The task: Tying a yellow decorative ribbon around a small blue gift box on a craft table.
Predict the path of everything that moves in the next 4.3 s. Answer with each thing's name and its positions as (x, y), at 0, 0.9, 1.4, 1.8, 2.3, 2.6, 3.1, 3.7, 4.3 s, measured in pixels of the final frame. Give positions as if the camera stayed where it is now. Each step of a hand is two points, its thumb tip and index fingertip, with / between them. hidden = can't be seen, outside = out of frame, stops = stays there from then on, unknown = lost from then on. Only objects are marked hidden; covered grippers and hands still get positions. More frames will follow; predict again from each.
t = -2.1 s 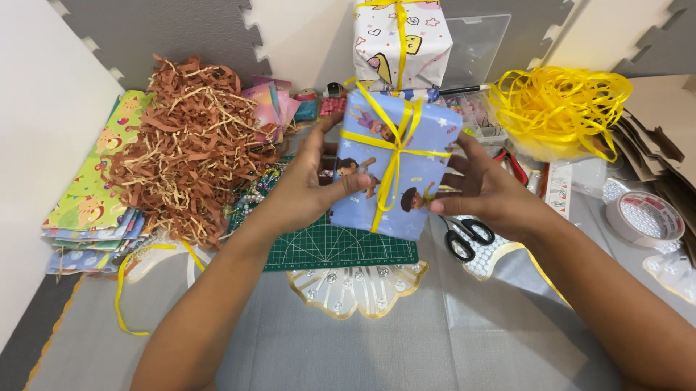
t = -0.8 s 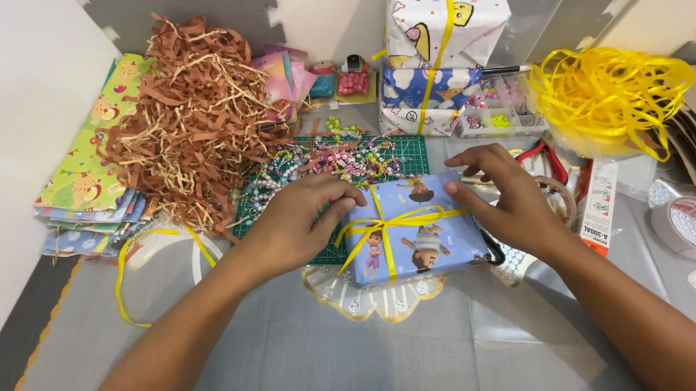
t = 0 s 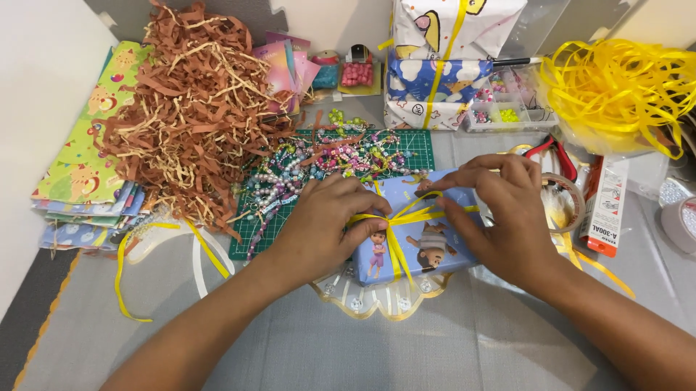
blue gift box with yellow ribbon: (416, 226) (415, 224) (421, 226) (422, 225) (419, 224) (420, 226) (423, 227) (418, 228) (409, 206)
left hand: (384, 222)/(388, 213) (381, 222)/(380, 219) (367, 226)/(386, 200) (367, 223)/(385, 210) (374, 223)/(390, 218) (378, 227)/(379, 236) (381, 227)/(379, 237) (380, 224)/(380, 239) (372, 213)/(388, 182)
right hand: (441, 201)/(441, 189) (415, 246)/(422, 249) (452, 190)/(443, 173) (435, 199)/(433, 194) (430, 203)/(436, 196) (424, 200)/(433, 196) (411, 187)/(417, 186) (406, 194)/(408, 195) (406, 206)/(410, 187)

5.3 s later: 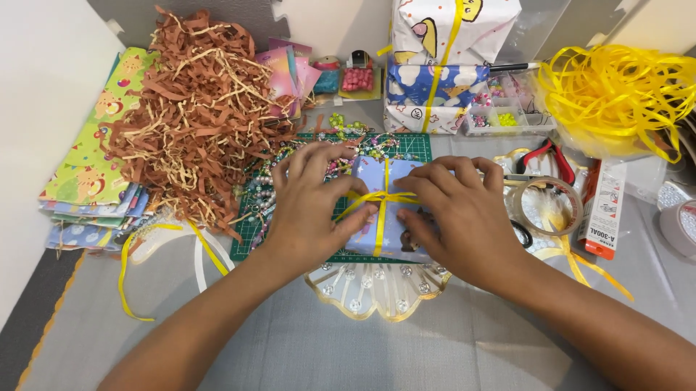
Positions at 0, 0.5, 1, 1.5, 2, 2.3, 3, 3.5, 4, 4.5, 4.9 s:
blue gift box with yellow ribbon: (405, 210) (409, 212) (409, 211) (406, 210) (407, 211) (408, 211) (409, 212) (411, 215) (408, 210) (412, 158) (418, 154)
left hand: (373, 206)/(364, 195) (374, 179)/(375, 176) (380, 189)/(372, 186) (372, 193)/(369, 190) (376, 215)/(373, 203) (364, 191)/(365, 190) (369, 199)/(368, 202) (363, 201)/(364, 191) (363, 231)/(352, 157) (368, 203)/(352, 148) (381, 213)/(359, 144)
right hand: (403, 211)/(399, 185) (407, 217)/(392, 197) (407, 213)/(390, 198) (406, 213)/(384, 194) (404, 214)/(392, 187) (403, 211)/(400, 202) (423, 191)/(414, 199) (419, 198)/(411, 193) (464, 264)/(428, 153) (477, 209)/(482, 124) (486, 160)/(480, 92)

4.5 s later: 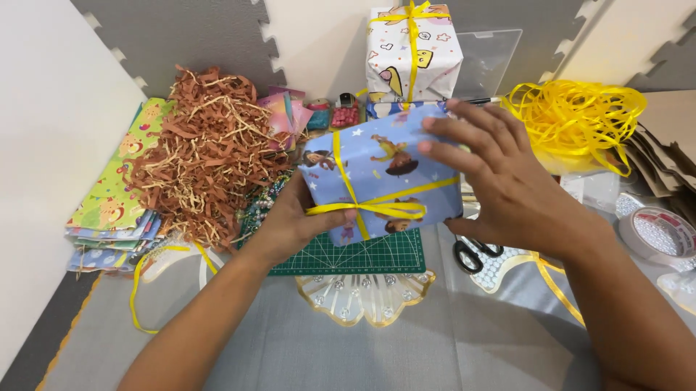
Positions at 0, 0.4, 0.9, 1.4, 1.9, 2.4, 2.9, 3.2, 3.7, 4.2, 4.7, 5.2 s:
blue gift box with yellow ribbon: (383, 176) (388, 173) (410, 249) (363, 190) (424, 224) (386, 197) (395, 217) (396, 226) (395, 221) (378, 198) (389, 242) (398, 256)
left hand: (350, 216)/(336, 173) (360, 223)/(341, 168) (382, 245)/(360, 182) (337, 192)/(311, 181) (349, 223)/(340, 176) (365, 221)/(346, 189) (371, 230)/(359, 209) (374, 234)/(364, 217) (368, 226)/(365, 220) (356, 211)/(332, 185) (338, 210)/(345, 198) (347, 242)/(336, 244)
right hand: (440, 216)/(426, 144) (442, 175)/(435, 122) (426, 189)/(411, 171) (418, 187)/(409, 151) (445, 196)/(441, 127) (429, 162)/(445, 135) (400, 183)/(395, 179) (401, 187)/(401, 189) (405, 186)/(398, 170) (394, 200)/(404, 169) (392, 231)/(383, 209) (408, 233)/(404, 206)

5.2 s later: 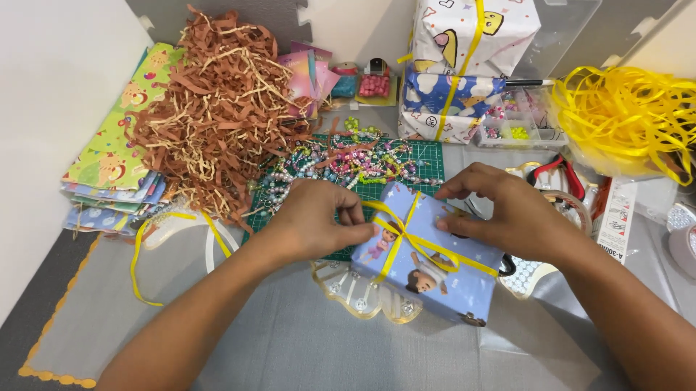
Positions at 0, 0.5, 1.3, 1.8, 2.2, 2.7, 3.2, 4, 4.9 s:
blue gift box with yellow ribbon: (428, 252) (427, 255) (431, 255) (432, 254) (431, 254) (430, 257) (430, 257) (444, 190) (494, 64)
left hand: (373, 231)/(360, 232) (399, 233)/(398, 233) (396, 228)/(414, 214) (404, 209)/(401, 224) (394, 223)/(410, 224) (431, 195)/(429, 203) (429, 195)/(432, 189) (381, 259)/(400, 76) (437, 113)/(401, 69)
right hand: (442, 228)/(439, 197) (418, 243)/(410, 237) (430, 219)/(426, 219) (435, 224)/(439, 218) (438, 221)/(434, 219) (438, 224)/(446, 207) (439, 226)/(447, 207) (473, 272)/(483, 158) (644, 108)/(616, 68)

